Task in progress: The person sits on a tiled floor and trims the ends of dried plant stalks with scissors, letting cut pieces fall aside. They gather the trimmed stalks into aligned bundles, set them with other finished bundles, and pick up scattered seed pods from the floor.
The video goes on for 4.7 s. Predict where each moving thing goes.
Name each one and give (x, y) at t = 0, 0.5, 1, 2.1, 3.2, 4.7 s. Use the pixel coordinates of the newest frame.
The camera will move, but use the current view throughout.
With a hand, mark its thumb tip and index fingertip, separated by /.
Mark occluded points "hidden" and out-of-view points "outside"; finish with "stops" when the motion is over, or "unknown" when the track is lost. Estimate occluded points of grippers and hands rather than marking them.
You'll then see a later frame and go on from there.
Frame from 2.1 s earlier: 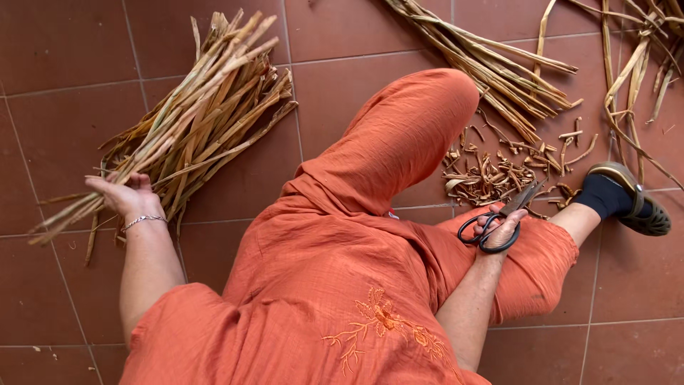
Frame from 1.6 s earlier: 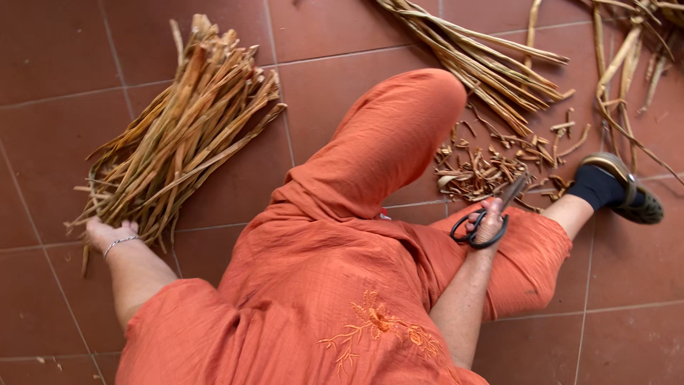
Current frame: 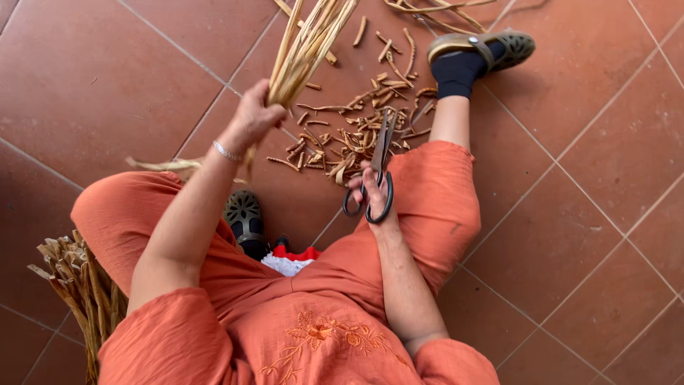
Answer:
black-handled scissors: (378, 171) (387, 203) (350, 223) (388, 204) (374, 215) (377, 207)
bundle of long dried stalks: (273, 107) (347, 207) (332, 191) (313, 195) stops
left hand: (285, 110)/(285, 95) (346, 227)/(333, 198) (357, 187)/(346, 154) (339, 207)/(338, 198) (339, 200)/(339, 179) (342, 199)/(338, 190)
right hand: (369, 171)/(362, 163) (356, 192)/(364, 172) (329, 214)/(345, 180) (387, 232)/(382, 185) (377, 243)/(371, 197) (378, 230)/(370, 195)

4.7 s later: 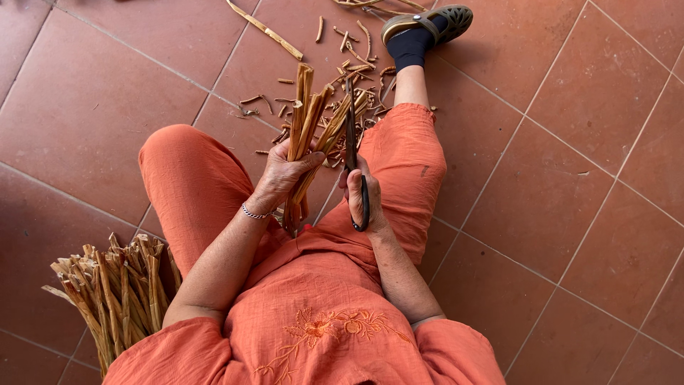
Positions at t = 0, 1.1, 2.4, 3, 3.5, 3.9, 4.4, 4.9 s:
black-handled scissors: (354, 157) (352, 154) (376, 136) (354, 145) (349, 155) (352, 155) (346, 157) (382, 119)
bundle of long dried stalks: (297, 166) (302, 164) (316, 160) (300, 160) (298, 160) (299, 161) (299, 158) (325, 148)
left hand: (320, 155)/(316, 149) (323, 164)/(320, 159) (333, 164)/(313, 125) (320, 159)/(320, 156) (318, 158)/(318, 154) (318, 158)/(319, 154) (319, 152)/(315, 148) (331, 173)/(313, 123)
right hand: (356, 172)/(347, 153) (350, 174)/(353, 146) (341, 150)/(358, 133) (359, 160)/(348, 142) (355, 171)/(344, 148) (354, 169)/(342, 156) (347, 179)/(340, 153) (347, 132)/(365, 112)

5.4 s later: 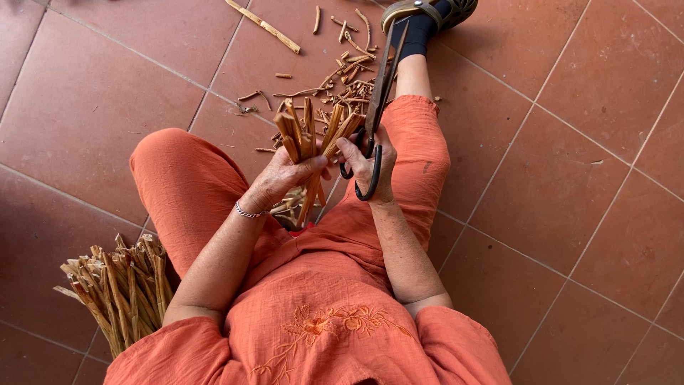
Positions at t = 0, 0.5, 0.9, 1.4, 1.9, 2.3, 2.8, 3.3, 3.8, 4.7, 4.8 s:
black-handled scissors: (373, 120) (343, 152) (346, 151) (361, 130) (372, 117) (352, 130) (377, 119) (379, 104) (474, 111) (363, 184) (348, 180)
bundle of long dried stalks: (310, 158) (293, 149) (296, 150) (316, 158) (330, 148) (315, 139) (309, 142) (339, 132) (333, 127) (200, 88) (188, 78)
left hand: (324, 163)/(328, 162) (306, 138)/(307, 148) (310, 141)/(308, 151) (339, 172)/(328, 123) (339, 153)/(334, 120) (332, 134)/(324, 112) (331, 136)/(322, 121) (350, 152)/(352, 100) (290, 128)/(320, 122) outside outside
right hand: (342, 139)/(352, 131) (346, 166)/(338, 145) (348, 164)/(340, 157) (326, 168)/(347, 128) (345, 147)/(357, 115) (348, 166)/(366, 112) (354, 145)/(373, 101) (342, 131)/(357, 110) (425, 130)/(446, 99) (337, 199)/(343, 173) (328, 205)/(332, 173)

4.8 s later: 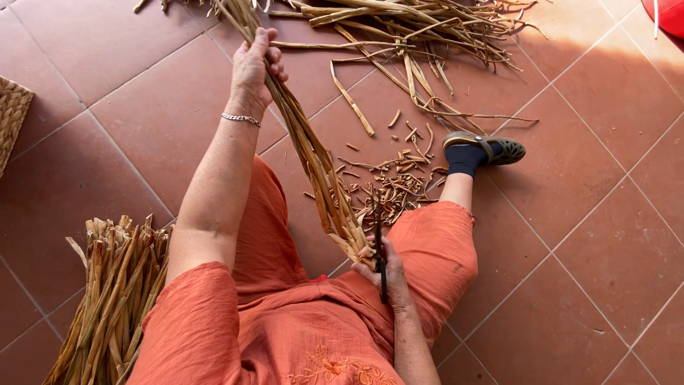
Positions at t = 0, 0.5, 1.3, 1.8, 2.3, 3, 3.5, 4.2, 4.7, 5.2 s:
black-handled scissors: (379, 251) (381, 233) (393, 202) (391, 203) (391, 208) (394, 204) (392, 203) (391, 209) (400, 213) (397, 221)
bundle of long dried stalks: (297, 123) (281, 161) (296, 188) (297, 190) (299, 191) (300, 193) (310, 197) (305, 194) stops
left hand: (261, 25)/(273, 32) (305, 99)/(311, 109) (328, 175)/(326, 180) (329, 177)/(327, 184) (330, 179)/(330, 183) (330, 189)/(331, 191) (342, 195)/(342, 201) (337, 179)/(334, 187) stops
right hand: (353, 266)/(368, 240) (371, 241)/(383, 219) (391, 214)/(393, 197) (395, 216)/(384, 199) (397, 219)/(377, 215) (407, 223)/(382, 206) (410, 209)/(374, 211) (403, 225)/(377, 210) (418, 231)/(382, 213) (412, 241)/(384, 227)

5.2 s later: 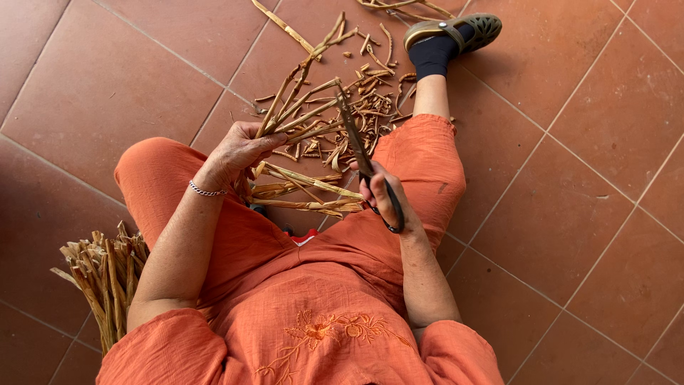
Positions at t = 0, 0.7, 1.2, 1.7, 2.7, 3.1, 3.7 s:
black-handled scissors: (361, 158) (366, 149) (355, 150) (355, 148) (359, 151) (348, 183) (355, 192)
bundle of long dried stalks: (253, 160) (265, 161) (273, 165) (273, 165) (272, 167) (259, 166) (266, 162)
left hand: (283, 136)/(287, 142) (293, 133)/(297, 128) (298, 142)/(299, 131) (300, 140)/(302, 131) (302, 145)/(303, 139) (275, 116)/(280, 130) (283, 122)/(277, 125)
right hand: (380, 178)/(352, 167) (370, 168)/(361, 147) (349, 161)/(355, 150) (364, 165)/(348, 150) (362, 165)/(347, 162) (359, 192)/(335, 189) (358, 214)/(342, 185)

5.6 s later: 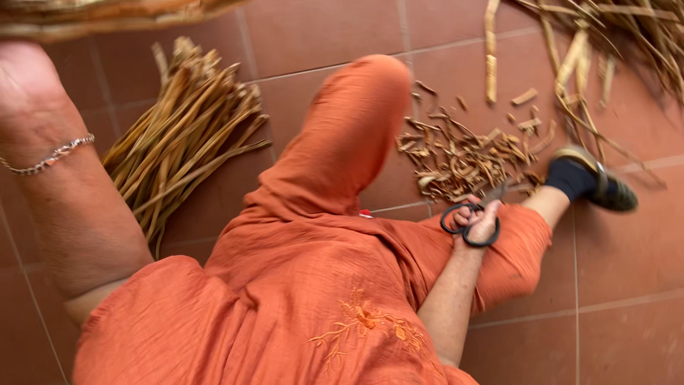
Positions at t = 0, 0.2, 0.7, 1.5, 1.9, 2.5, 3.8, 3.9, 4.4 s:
black-handled scissors: (483, 209) (476, 201) (470, 172) (457, 84) (440, 70) (352, 75) (278, 48) stops
bundle of long dried stalks: (96, 13) (96, 144) (117, 196) (163, 167) hidden hidden hidden hidden hidden
large pile of trimmed stalks: (176, 144) (176, 144) (176, 144) (176, 144) (176, 144) (176, 144) (145, 171) (155, 173) (160, 186)
left hand: outside outside (10, 258)/(43, 249) (110, 184)/(99, 178) (221, 172)/(225, 172) (220, 165)/(242, 176) (186, 148)/(222, 153) (180, 144)/(219, 142) (194, 145)/(223, 141)
right hand: (505, 197)/(471, 194) (494, 182)/(463, 186) (472, 154)/(455, 162) (440, 70)/(456, 79) (420, 75)/(448, 65) (343, 86)/(356, 62) (130, 120)/(122, 97) (148, 125)/(146, 102) (175, 142)/(210, 136)

